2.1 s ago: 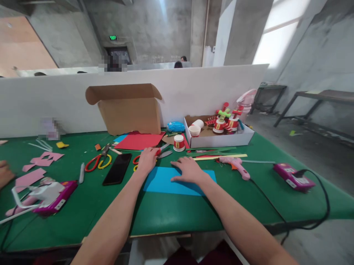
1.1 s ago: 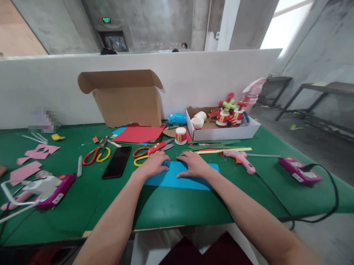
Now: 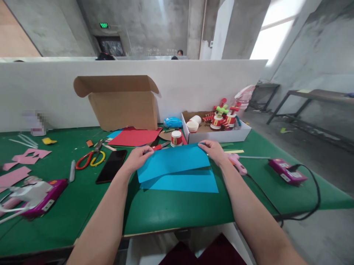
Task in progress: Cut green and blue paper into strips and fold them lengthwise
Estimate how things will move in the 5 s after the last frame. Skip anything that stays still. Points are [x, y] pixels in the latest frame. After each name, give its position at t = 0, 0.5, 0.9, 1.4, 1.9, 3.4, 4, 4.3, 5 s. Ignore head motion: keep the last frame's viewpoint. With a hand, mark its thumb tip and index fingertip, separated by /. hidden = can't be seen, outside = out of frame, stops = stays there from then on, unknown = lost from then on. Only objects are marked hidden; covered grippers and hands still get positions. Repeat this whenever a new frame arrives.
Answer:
blue paper sheet: [174, 161] [162, 136] [161, 136] [162, 137] [166, 141] [165, 139] [169, 160] [175, 188] [178, 189]
blue paper sheet: [181, 182] [181, 182] [181, 182] [181, 182] [181, 182] [179, 177] [209, 154] [192, 154] [192, 154]
thin green paper strip: hidden [173, 170] [173, 170] [173, 170] [175, 171] [198, 150] hidden hidden hidden
left hand: [155, 151]/[153, 155] [139, 141]/[139, 143] [140, 141]/[141, 144] [141, 142]/[142, 144] [144, 143]/[145, 145] [144, 142]/[145, 145] [152, 153]/[149, 157] [160, 172]/[156, 176] [160, 207]/[172, 190]
right hand: [197, 145]/[197, 147] [181, 185]/[182, 168] [178, 178]/[178, 167] [183, 165]/[179, 167] [183, 173]/[184, 171] [191, 175]/[187, 167] [211, 138]/[207, 139] [175, 209]/[169, 186] [174, 234]/[166, 193]

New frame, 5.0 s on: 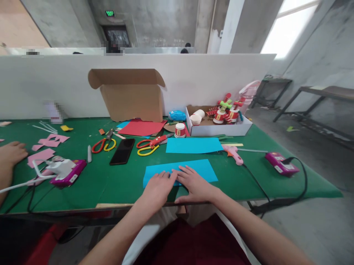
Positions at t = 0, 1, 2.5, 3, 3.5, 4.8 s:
left hand: [164, 186]/[175, 174] [154, 169]/[151, 172] [153, 169]/[149, 176] stops
right hand: [175, 206]/[169, 175] [203, 163]/[202, 165] [207, 163]/[209, 166] [207, 163]/[209, 165] [206, 163]/[209, 165] [208, 163]/[212, 166]

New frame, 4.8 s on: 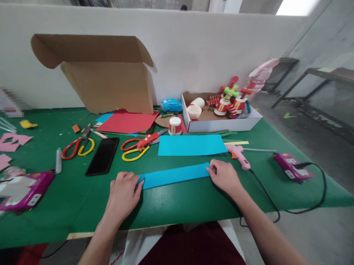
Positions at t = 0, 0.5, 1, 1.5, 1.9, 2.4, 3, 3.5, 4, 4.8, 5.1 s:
left hand: [142, 180]/[138, 186] [142, 180]/[138, 185] [145, 184]/[165, 178] [148, 186]/[167, 181] [145, 185]/[168, 182] [113, 172]/[121, 169] [136, 178]/[132, 188] [136, 178]/[133, 187] [134, 177]/[132, 181] [138, 204]/[129, 186] [173, 203]/[166, 183]
right hand: [208, 168]/[213, 172] [208, 168]/[212, 172] [203, 171]/[183, 171] [197, 178]/[180, 179] [184, 185]/[179, 182] [167, 184]/[156, 178] [166, 183]/[154, 177] [166, 182]/[155, 176] [165, 181]/[156, 173] stops

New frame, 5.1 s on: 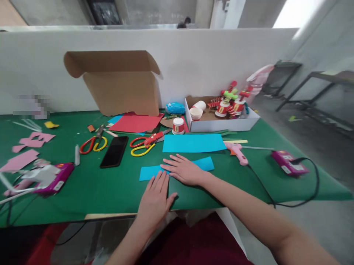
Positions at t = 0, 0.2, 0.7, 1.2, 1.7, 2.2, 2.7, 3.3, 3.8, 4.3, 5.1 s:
left hand: [176, 192]/[170, 175] [174, 192]/[169, 176] [156, 188]/[156, 175] [179, 188]/[183, 174] [153, 188]/[157, 178] [147, 191]/[159, 176] [153, 191]/[164, 178] [133, 196]/[144, 179] [161, 192]/[171, 175] [150, 193]/[162, 177] [142, 162]/[150, 157]
right hand: [168, 174]/[161, 166] [175, 171]/[168, 161] [198, 164]/[189, 154] [177, 191]/[180, 172] [200, 188]/[195, 170] [184, 183]/[181, 167] [176, 188]/[171, 175] [212, 180]/[203, 169] [187, 182]/[180, 169] [193, 182]/[184, 172] [161, 168]/[155, 161]

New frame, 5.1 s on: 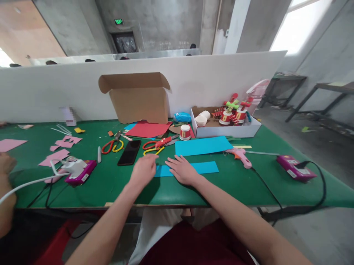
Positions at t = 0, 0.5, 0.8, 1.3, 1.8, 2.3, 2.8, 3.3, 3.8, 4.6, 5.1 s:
blue paper sheet: [185, 169] [185, 169] [193, 166] [196, 164] stops
red utility knife: [165, 141] [168, 139] [159, 144] [156, 149] [151, 153] [149, 154] [150, 156] [150, 155] [150, 162] [151, 169] [153, 168]
left hand: [153, 161]/[160, 158] [167, 141]/[167, 136] [154, 144]/[158, 134] [151, 153]/[158, 147] [149, 156]/[153, 152] [147, 157]/[152, 154] [149, 158]/[153, 154] [148, 158]/[153, 154] [150, 164]/[156, 160] [148, 168]/[158, 165] [150, 169]/[159, 165]
right hand: [169, 168]/[164, 162] [163, 179]/[163, 163] [174, 172]/[173, 158] [166, 161]/[170, 153] [166, 167]/[170, 157] [165, 168]/[169, 157] [165, 168]/[169, 157] [165, 168]/[169, 157] [169, 162]/[166, 161] [170, 165]/[165, 161] [170, 165]/[165, 161]

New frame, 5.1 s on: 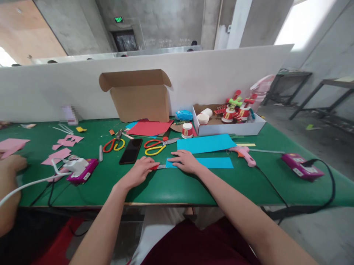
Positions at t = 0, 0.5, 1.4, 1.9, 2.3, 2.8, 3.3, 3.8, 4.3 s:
blue paper sheet: [200, 163] [199, 164] [199, 163] [199, 163] [198, 164] [199, 163] [198, 163] [190, 169] [189, 168]
red utility knife: [155, 167] [157, 169] [161, 171] [164, 172] [166, 174] [171, 173] [173, 173] [163, 173] [165, 174]
left hand: [151, 168]/[161, 164] [153, 170]/[163, 166] [157, 172]/[165, 168] [159, 173]/[167, 170] [161, 174]/[170, 171] [165, 175]/[174, 171] [167, 175]/[176, 171] [157, 175]/[166, 171] [161, 174]/[169, 172]
right hand: [172, 164]/[167, 161] [172, 162]/[167, 160] [186, 162]/[178, 160] [186, 162]/[179, 160] [186, 162]/[178, 160] [187, 162]/[178, 160] [186, 163]/[177, 161] [191, 167]/[183, 164] [191, 170]/[183, 166]

